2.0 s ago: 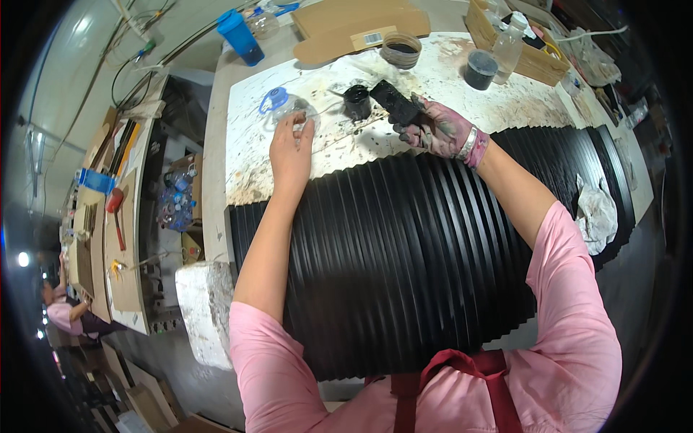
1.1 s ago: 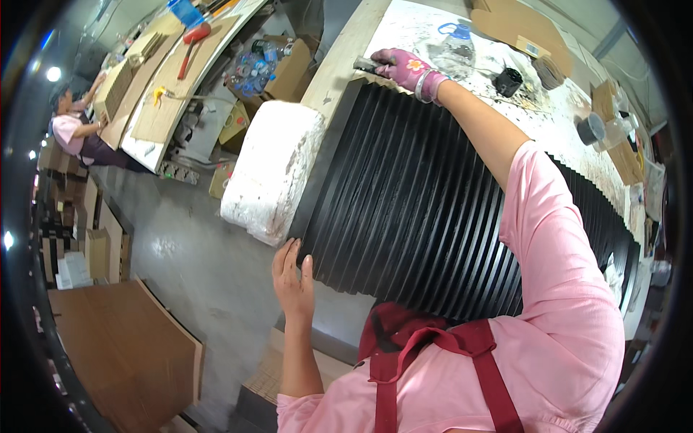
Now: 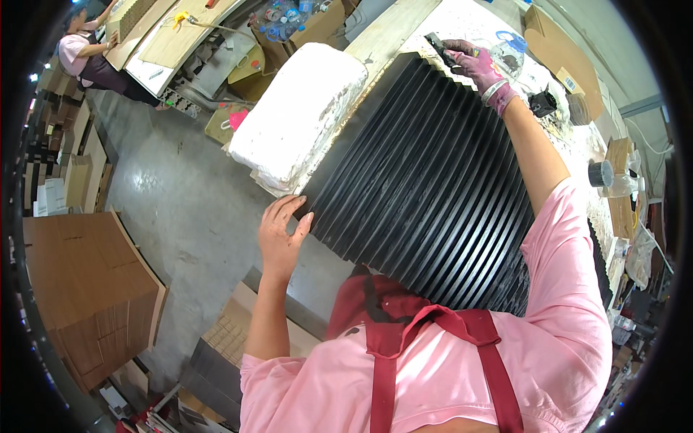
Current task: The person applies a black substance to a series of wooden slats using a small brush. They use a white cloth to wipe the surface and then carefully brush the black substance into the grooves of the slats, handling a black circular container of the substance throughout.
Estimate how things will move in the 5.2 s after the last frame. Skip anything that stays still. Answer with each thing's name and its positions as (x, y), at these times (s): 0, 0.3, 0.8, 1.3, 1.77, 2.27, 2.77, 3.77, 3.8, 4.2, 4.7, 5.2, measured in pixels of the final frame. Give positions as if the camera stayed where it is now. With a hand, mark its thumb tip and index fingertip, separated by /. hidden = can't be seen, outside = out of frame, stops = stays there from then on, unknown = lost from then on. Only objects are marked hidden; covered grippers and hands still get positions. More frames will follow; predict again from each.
small flat brush with white-wrapped handle: (443, 51) (442, 50) (434, 53) (444, 106) (446, 129) (413, 116) (391, 184) (390, 90) (399, 72) (363, 124) (319, 231) (313, 217)
left hand: (309, 217)/(301, 200) (304, 214)/(298, 200) (302, 217)/(300, 202) (300, 217)/(300, 204) (299, 216)/(298, 205) (298, 216)/(298, 206) (298, 216)/(299, 204) (292, 213)/(302, 202) (292, 212)/(302, 202) (292, 210)/(300, 201) (290, 204)/(288, 189) (291, 202)/(292, 189)
right hand: (446, 50)/(440, 43) (444, 49)/(439, 42) (437, 54)/(433, 43) (452, 97)/(435, 81) (457, 128)/(440, 119) (427, 117)/(411, 105) (405, 180)/(389, 173) (399, 95)/(392, 80) (399, 93)/(391, 79) (376, 149)/(363, 134) (340, 225)/(322, 206) (333, 225)/(316, 209)

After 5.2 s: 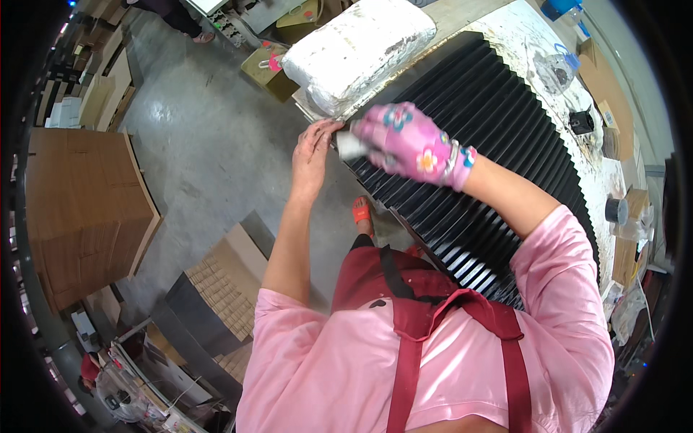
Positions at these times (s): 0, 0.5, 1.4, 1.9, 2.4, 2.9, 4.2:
small flat brush with white-wrapped handle: (353, 144) (395, 223) (391, 155) (447, 93) (463, 99) (479, 100) (487, 51)
left hand: (326, 133)/(329, 122) (323, 133)/(326, 123) (324, 133)/(325, 120) (322, 132)/(326, 120) (320, 135)/(324, 123) (319, 136)/(326, 127) (366, 29)/(382, 9)
right hand: (371, 159)/(358, 136) (413, 216)/(396, 193) (414, 179)/(402, 156) (451, 119)/(444, 94) (474, 115)/(470, 98) (496, 109)/(487, 90) (502, 63)/(492, 46)

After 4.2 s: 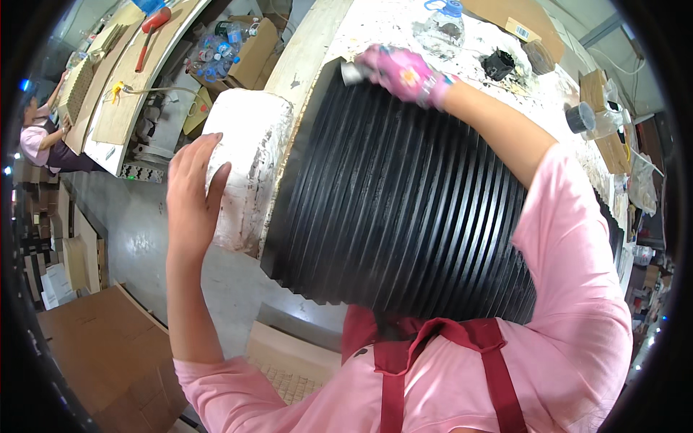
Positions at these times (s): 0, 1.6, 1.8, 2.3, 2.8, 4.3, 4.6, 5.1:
small flat brush with white-wrapped handle: (356, 73) (354, 88) (375, 91) (425, 101) (403, 142) (428, 141) (408, 224) (395, 232)
left hand: (220, 168)/(218, 139) (207, 186)/(196, 162) (227, 315)/(219, 302) (279, 270)/(297, 248) (321, 305)/(334, 295) (363, 324)/(373, 304) (361, 313)/(368, 302) (357, 314)/(374, 296)
right hand: (379, 74)/(358, 64) (373, 60)/(363, 64) (407, 53)/(400, 32) (442, 107)/(424, 87) (415, 137)/(403, 126) (436, 168)/(432, 156) (431, 223)/(430, 216) (414, 245)/(413, 235)

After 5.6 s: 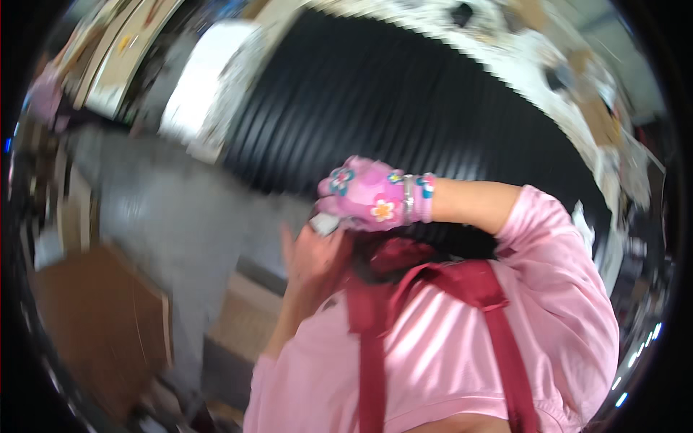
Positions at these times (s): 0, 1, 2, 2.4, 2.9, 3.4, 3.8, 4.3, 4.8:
small flat brush with white-wrapped handle: (326, 222) (608, 234) (481, 87) (398, 48) (400, 102) (390, 150) (370, 185) (353, 198) (414, 86)
white cloth: (583, 227) (575, 219) (333, 150) (311, 139) (311, 136) (316, 139) stops
left hand: (320, 228)/(334, 216) (533, 204)/(522, 171) (325, 128)/(300, 90) (299, 144)/(315, 125) (310, 140)/(307, 125) (308, 128)/(305, 126) (310, 124)/(307, 121) (314, 118)/(311, 117) (309, 125)/(306, 123)
right hand: (346, 220)/(330, 201) (612, 253)/(610, 234) (483, 87)/(475, 79) (408, 56)/(402, 44) (415, 91)/(403, 77) (403, 144)/(395, 126) (388, 172)/(383, 160) (373, 206)/(362, 191) (428, 91)/(418, 74)

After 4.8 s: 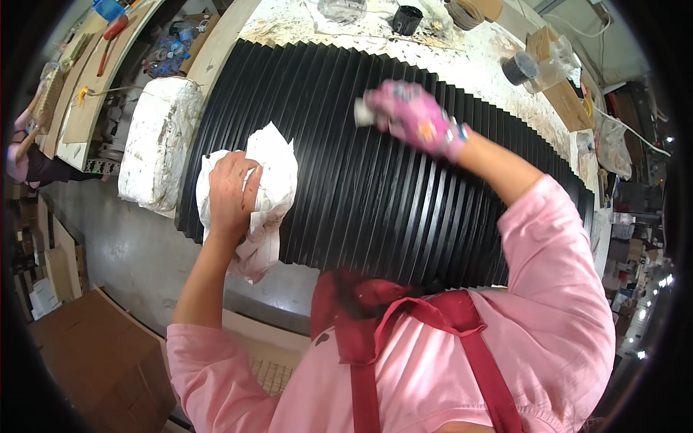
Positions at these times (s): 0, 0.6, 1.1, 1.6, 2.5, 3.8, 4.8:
small flat brush with white-wrapped handle: (367, 111) (360, 87) (364, 60) (383, 120) (372, 235) (393, 145) (344, 288)
right hand: (383, 115)/(370, 98) (376, 101)/(362, 85) (374, 78)/(367, 64) (396, 116)/(389, 102) (386, 219)/(371, 204) (404, 168)/(389, 149) (356, 277)/(347, 270)

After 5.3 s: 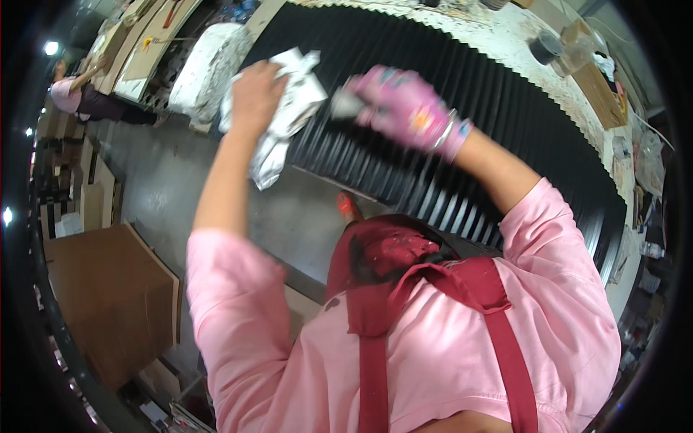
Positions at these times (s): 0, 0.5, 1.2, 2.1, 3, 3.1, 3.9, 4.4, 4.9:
small flat brush with white-wrapped handle: (346, 105) (422, 110) (465, 40) (437, 49) (399, 190) (392, 231) (443, 125) (420, 195) (427, 144)
white cloth: (277, 111) (305, 101) (314, 93) (312, 91) (311, 95) (309, 96) (318, 119) stops
left hand: (289, 79)/(283, 70) (335, 86)/(325, 70) (336, 81)/(330, 66) (337, 77)/(330, 65) (342, 74)/(333, 61) (340, 74)/(331, 62) (371, 101)/(367, 87) (377, 99)/(373, 84) (370, 102)/(367, 87)
right hand: (370, 116)/(361, 89) (434, 103)/(434, 96) (462, 57)/(461, 49) (440, 60)/(441, 46) (415, 199)/(411, 186) (411, 222)/(402, 207) (459, 139)/(453, 122) (435, 205)/(430, 182) (446, 154)/(440, 137)

